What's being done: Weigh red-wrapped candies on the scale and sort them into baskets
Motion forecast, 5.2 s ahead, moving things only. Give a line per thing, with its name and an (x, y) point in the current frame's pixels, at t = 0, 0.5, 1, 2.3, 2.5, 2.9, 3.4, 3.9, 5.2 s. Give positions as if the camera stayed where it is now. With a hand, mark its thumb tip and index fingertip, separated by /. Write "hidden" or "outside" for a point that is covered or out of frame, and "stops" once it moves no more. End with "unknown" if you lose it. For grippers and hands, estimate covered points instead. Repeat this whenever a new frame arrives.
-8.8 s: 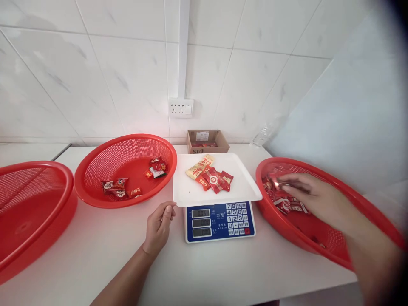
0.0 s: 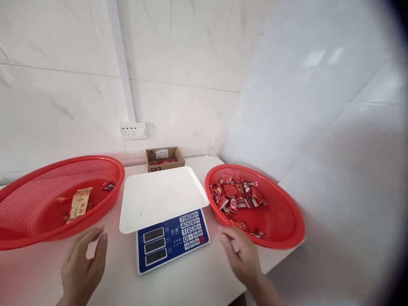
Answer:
left hand: (103, 235)/(101, 228) (113, 239)/(112, 232) (115, 238)/(116, 231) (107, 239)/(115, 233) (107, 239)/(115, 232) (107, 238)/(116, 232) (109, 238)/(116, 233) stops
right hand: (221, 234)/(215, 229) (218, 206)/(209, 190) (235, 201)/(231, 196) (158, 196)/(157, 182) (152, 203)/(153, 186) (155, 199)/(155, 185) (227, 198)/(227, 188) (231, 218)/(226, 199) (239, 205)/(234, 200)

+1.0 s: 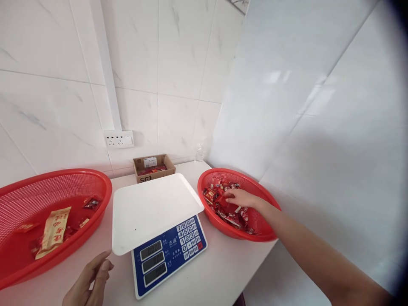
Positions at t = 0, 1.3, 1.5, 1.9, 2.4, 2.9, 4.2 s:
right hand: (227, 204)/(223, 199) (153, 209)/(150, 193) (148, 217)/(146, 198) (151, 212)/(148, 196) (219, 202)/(217, 192) (225, 221)/(218, 202) (231, 207)/(226, 203)

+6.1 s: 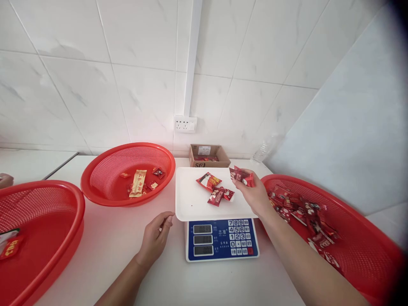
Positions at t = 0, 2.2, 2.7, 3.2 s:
handful of red-wrapped candies: (242, 176) (330, 221) (310, 218) (310, 221)
right hand: (234, 179)/(237, 170) (308, 216)/(308, 220) (297, 214)/(301, 216) (301, 216)/(305, 217)

